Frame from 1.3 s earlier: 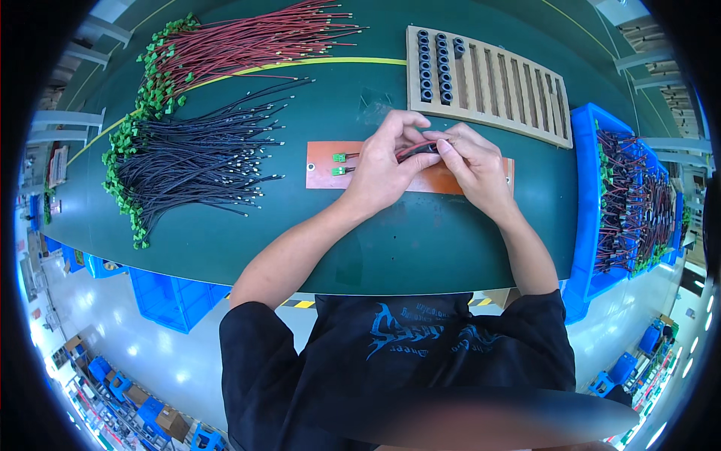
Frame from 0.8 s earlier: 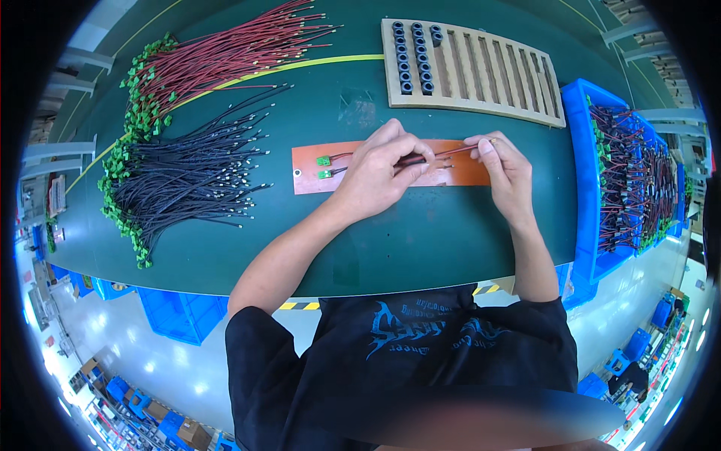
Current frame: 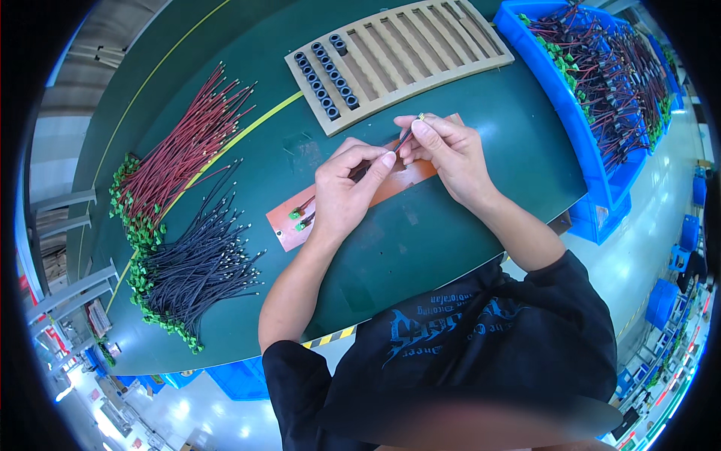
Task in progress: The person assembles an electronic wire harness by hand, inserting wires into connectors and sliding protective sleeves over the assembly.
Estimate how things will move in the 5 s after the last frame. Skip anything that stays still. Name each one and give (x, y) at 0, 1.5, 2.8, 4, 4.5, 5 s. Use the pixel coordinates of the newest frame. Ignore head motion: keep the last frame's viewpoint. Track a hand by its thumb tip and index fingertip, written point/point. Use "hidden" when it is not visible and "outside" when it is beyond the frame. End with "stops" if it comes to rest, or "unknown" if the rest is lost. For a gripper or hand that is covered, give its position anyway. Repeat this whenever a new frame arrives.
red and black wire harness with sleeve: (370, 165) (373, 162) (371, 181) (388, 174) (390, 173) (384, 180)
left hand: (391, 160)/(390, 154) (391, 155)/(395, 150) (377, 188)/(371, 174) (391, 179)/(388, 167) (421, 144)/(415, 136) (425, 151)/(421, 151)
right hand: (419, 125)/(398, 122) (412, 132)/(398, 131) (423, 148)/(438, 153) (437, 140)/(456, 148) stops

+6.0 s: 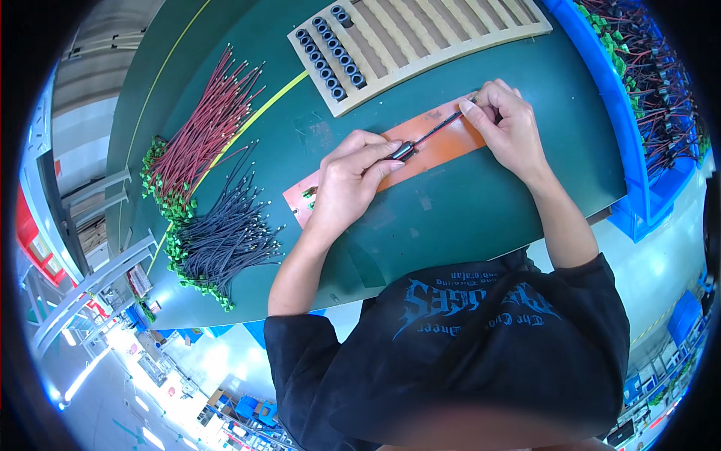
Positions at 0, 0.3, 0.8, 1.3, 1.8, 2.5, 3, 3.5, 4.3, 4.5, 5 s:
red and black wire harness with sleeve: (402, 151) (403, 151) (406, 146) (404, 155) (404, 156) (413, 149) (416, 137) (398, 146) (396, 157) (405, 167) (451, 106)
left hand: (398, 169)/(398, 143) (394, 162)/(399, 142) (404, 151)/(409, 129) (448, 134)/(443, 131) (437, 143)/(430, 132) (435, 135)/(432, 127) (428, 134)/(426, 138) (405, 160)/(401, 136) (397, 161)/(405, 150) (409, 172)/(414, 162) (338, 193)/(268, 149)
right hand: (463, 105)/(482, 116) (462, 105)/(484, 117) (466, 107)/(487, 117) (466, 112)/(484, 123) (461, 121)/(483, 130) (466, 102)/(483, 114) (466, 103)/(471, 123) (472, 100)/(479, 114) (474, 122)/(479, 128) (458, 140)/(465, 141) (482, 94)/(447, 74)

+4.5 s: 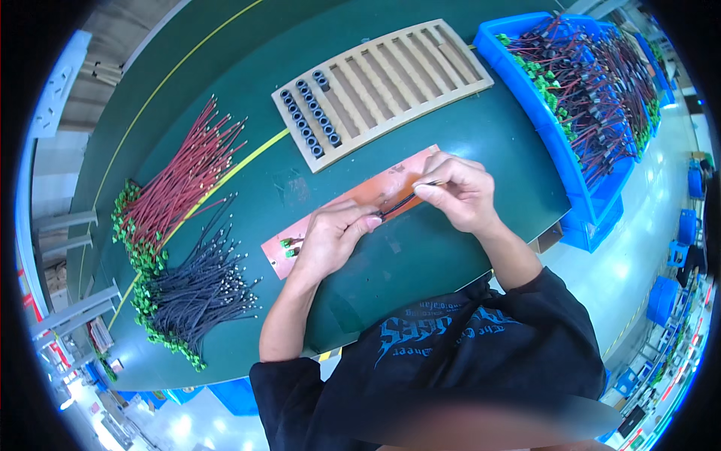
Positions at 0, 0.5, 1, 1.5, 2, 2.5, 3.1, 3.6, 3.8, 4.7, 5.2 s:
red and black wire harness with sleeve: (374, 215) (417, 154) (589, 63) hidden hidden hidden hidden hidden hidden hidden hidden
red wire with green connector: hidden hidden hidden hidden (164, 185) (206, 281) (196, 304) (80, 350) (182, 137) (359, 213) (358, 213)
black wire with green connector: hidden hidden hidden hidden hidden hidden (179, 281) (80, 345) (186, 143) (360, 214) (359, 214)
black cylindrical sleeve: (322, 81) (322, 81) (322, 81) (322, 81) (322, 81) (330, 62) (343, 59) hidden hidden (432, 171) (426, 156)
left hand: (376, 221)/(379, 212) (325, 235)/(270, 191) (380, 228)/(376, 218) (206, 211)/(203, 195) (147, 196)/(148, 188) (192, 290)/(187, 280) (167, 285)/(167, 280) (80, 303)/(82, 288) (212, 195)/(224, 192) (346, 225)/(352, 240) (346, 225)/(351, 234)
right hand: (419, 186)/(424, 186) (439, 142)/(413, 130) (582, 41)/(586, 41) (346, 69)/(352, 61) (337, 68)/(345, 59) (339, 59)/(350, 49) (340, 54)/(340, 41) (366, 42)/(358, 43) (343, 130)/(326, 127) (397, 161)/(394, 122) (433, 134)/(408, 111)

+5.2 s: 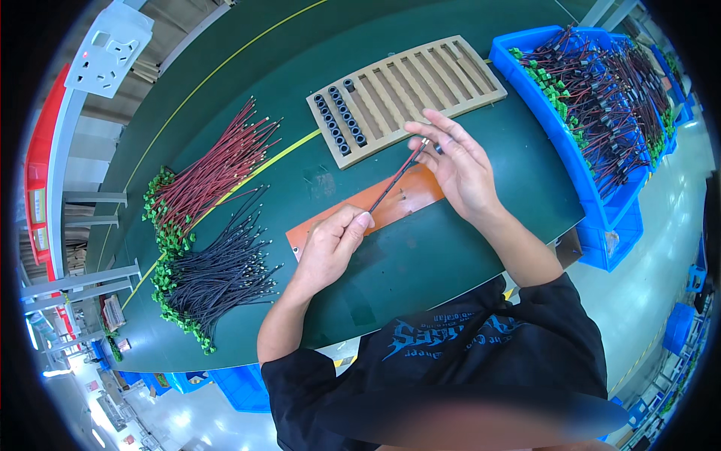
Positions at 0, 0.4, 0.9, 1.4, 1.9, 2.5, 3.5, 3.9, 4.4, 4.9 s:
red wire with green connector: (375, 205) (384, 211) (384, 214) (382, 212) (412, 182) (385, 168) (385, 174) (393, 162) (393, 172) (387, 170)
black wire with green connector: (376, 206) (383, 212) (383, 215) (384, 212) (410, 186) (386, 169) (382, 172) (389, 161) (389, 170) (384, 171)
black cylindrical sleeve: (435, 148) (438, 147) (437, 148) (433, 152) (430, 162) (376, 179) (360, 189) (366, 176) (369, 187) (369, 185)
left hand: (363, 217)/(368, 227) (375, 223)/(375, 226) (376, 226)/(376, 226) (372, 223)/(375, 227) (368, 223)/(375, 233) (306, 250)/(306, 229) (309, 230)/(289, 203) (313, 229)/(297, 207) (313, 228)/(300, 210) (310, 229)/(302, 213)
right hand: (446, 134)/(424, 114) (450, 129)/(428, 115) (450, 127)/(425, 115) (442, 134)/(418, 120) (433, 152)/(414, 162) (374, 172)/(373, 181) (356, 195)/(350, 196) (360, 184)/(360, 186) (362, 198)/(363, 197) (360, 198)/(362, 198)

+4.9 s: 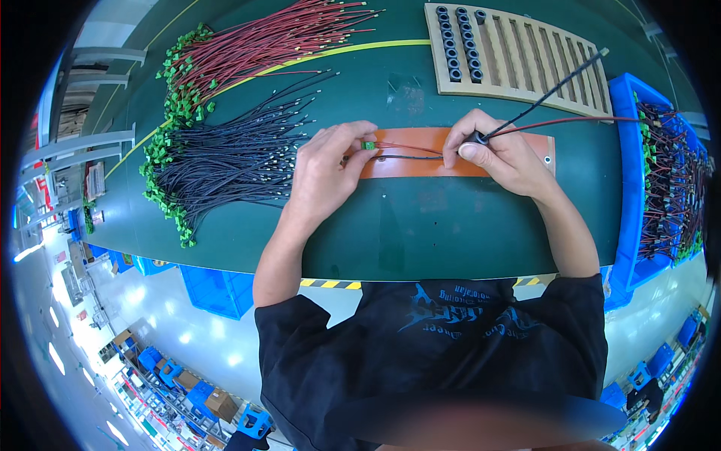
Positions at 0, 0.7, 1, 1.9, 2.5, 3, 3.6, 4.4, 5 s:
red wire with green connector: (496, 134) (490, 132) (491, 130) (486, 123) (494, 109) (480, 99) (447, 91) (460, 90) (455, 85)
black wire with green connector: (491, 133) (485, 130) (489, 129) (483, 123) (492, 108) (475, 96) (450, 95) (460, 86) (455, 82)
black cylindrical sleeve: (475, 140) (472, 137) (477, 136) (464, 139) (478, 120) hidden hidden (459, 107) (463, 105)
left hand: (370, 151)/(371, 130) (359, 169)/(358, 153) (366, 167)/(366, 152) (377, 168)/(371, 157) (432, 142)/(434, 138) (460, 124)/(491, 110) (378, 76)/(380, 60) (434, 106)/(427, 95) (438, 102)/(439, 118)
right hand: (458, 148)/(454, 147) (455, 144)/(450, 137) (463, 143)/(453, 138) (472, 121)/(456, 128) (479, 108)/(463, 116) (456, 122)/(444, 120) (452, 111)/(448, 119) (455, 108)/(456, 114) (464, 101)/(466, 100)

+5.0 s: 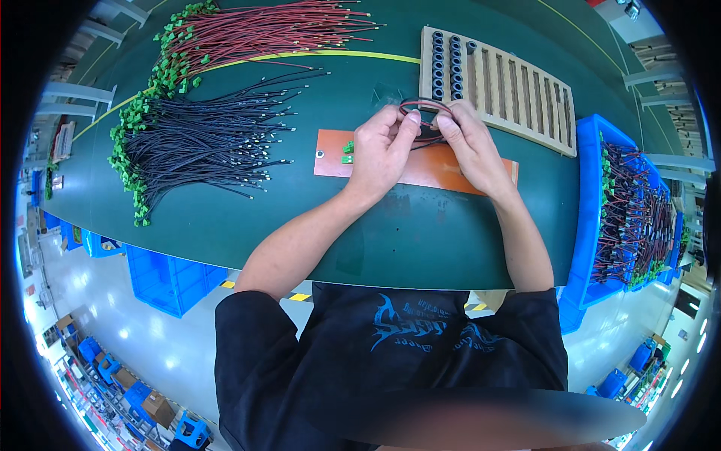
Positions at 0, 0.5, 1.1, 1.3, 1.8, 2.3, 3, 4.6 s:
red wire with green connector: (434, 104) (450, 109) (444, 110) (449, 107) (449, 109) (451, 120) (435, 111) (423, 112)
black wire with green connector: (434, 101) (450, 105) (444, 107) (449, 105) (449, 106) (451, 118) (437, 107) (425, 107)
black cylindrical sleeve: (437, 124) (453, 129) (442, 127) (445, 125) (450, 124) (449, 128) (439, 126) (430, 131)
left hand: (416, 117)/(413, 132) (425, 123)/(415, 131) (424, 123)/(424, 124) (431, 129)/(428, 132) (431, 131)/(427, 128) (432, 136)/(424, 136) (425, 139)/(421, 134) (416, 141)/(407, 137)
right hand: (439, 120)/(440, 119) (457, 113)/(449, 123) (446, 113)/(434, 122) (451, 112)/(436, 116) (444, 121)/(438, 118) (444, 134)/(435, 121) stops

